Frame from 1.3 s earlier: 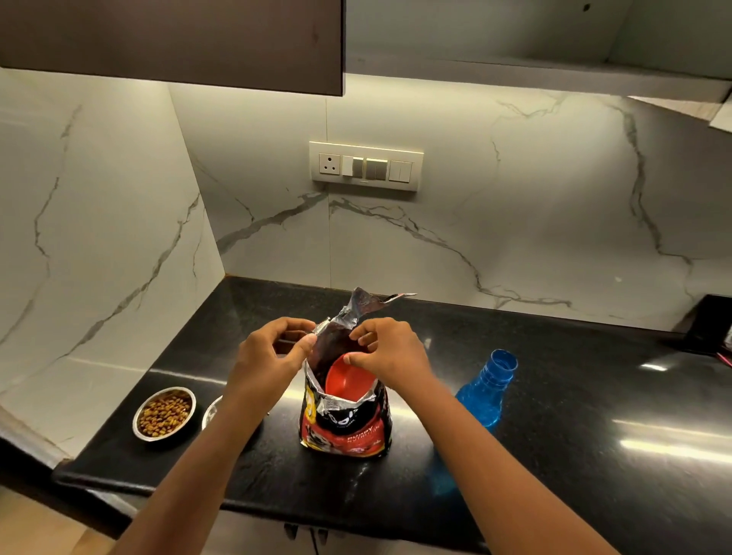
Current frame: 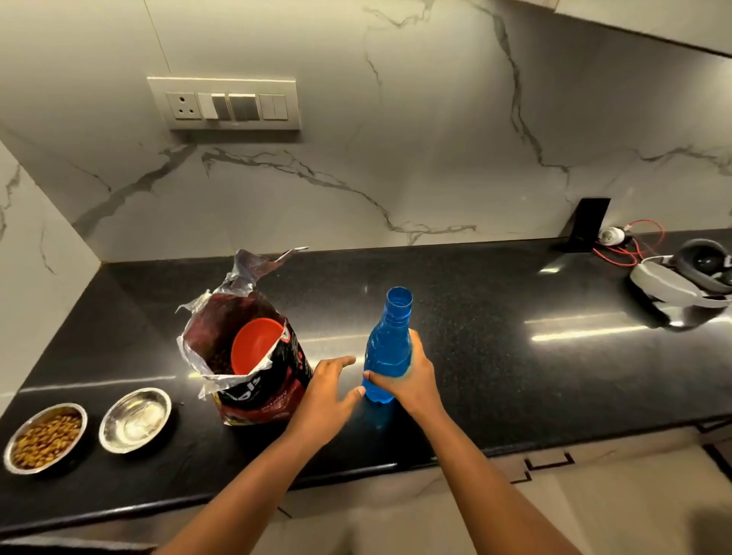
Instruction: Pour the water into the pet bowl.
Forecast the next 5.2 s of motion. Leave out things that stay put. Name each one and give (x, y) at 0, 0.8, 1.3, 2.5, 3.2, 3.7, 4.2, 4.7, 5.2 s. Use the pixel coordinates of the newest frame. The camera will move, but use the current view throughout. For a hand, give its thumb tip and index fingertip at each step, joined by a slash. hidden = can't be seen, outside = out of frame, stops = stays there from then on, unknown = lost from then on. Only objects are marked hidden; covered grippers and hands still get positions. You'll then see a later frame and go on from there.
blue plastic water bottle: (388, 349) (258, 469) (127, 482) (188, 506) (202, 513) (210, 517) (213, 515) (186, 490) (245, 464)
left hand: (362, 387)/(355, 356) (212, 478)/(212, 446) (84, 456)/(81, 451) (105, 447)/(113, 431) (106, 450)/(115, 435) (106, 451)/(115, 433) (106, 450)/(115, 435) (79, 448)/(85, 451) (189, 452)/(194, 449)
right hand: (366, 380)/(392, 336) (228, 516)/(262, 439) (87, 543)/(140, 447) (162, 545)/(201, 478) outside/(209, 483) outside/(216, 484) outside/(215, 484) (142, 536)/(194, 448) (195, 517)/(245, 443)

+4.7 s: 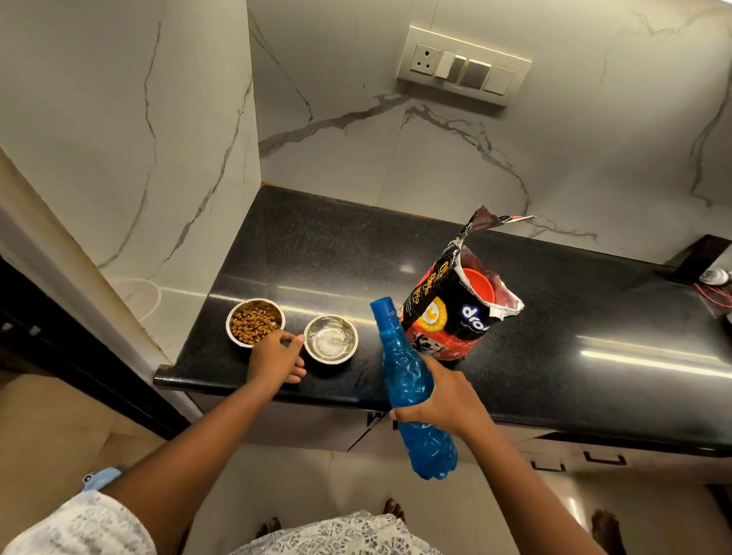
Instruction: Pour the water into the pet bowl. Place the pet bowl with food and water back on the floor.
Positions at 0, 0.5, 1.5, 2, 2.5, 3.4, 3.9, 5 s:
blue plastic water bottle: (412, 391) (483, 381) (551, 339) (551, 343) (551, 343) hidden hidden hidden
steel bowl of kibble: (255, 323) (255, 323) (255, 323) (255, 323) (255, 323) (183, 417) outside outside
steel water bowl: (331, 340) (331, 340) (331, 340) (331, 340) (330, 338) (269, 362) (135, 481) (14, 483)
left hand: (302, 338)/(299, 342) (415, 362)/(418, 361) (499, 365)/(499, 358) (388, 386)/(391, 379) (242, 338)/(221, 336) (166, 459)/(152, 450) outside outside
right hand: (393, 415)/(410, 360) (455, 409)/(489, 365) (533, 353)/(564, 329) (453, 416)/(460, 414) (348, 342)/(353, 328) (292, 359)/(282, 347) (162, 458)/(148, 453) (16, 470)/(28, 458)

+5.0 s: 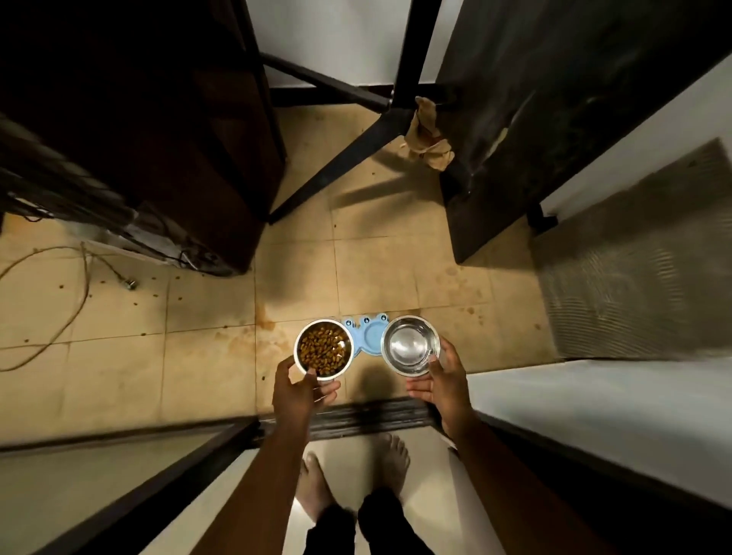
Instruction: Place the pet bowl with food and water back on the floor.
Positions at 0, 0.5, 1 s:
steel bowl of kibble: (324, 349) (341, 343) (342, 342)
steel water bowl: (411, 346) (392, 334) (379, 337)
left hand: (315, 368)/(305, 357) (335, 355)/(327, 348) (335, 352)/(326, 345)
right hand: (426, 348)/(432, 339) (405, 336)/(404, 330) (389, 335)/(390, 329)

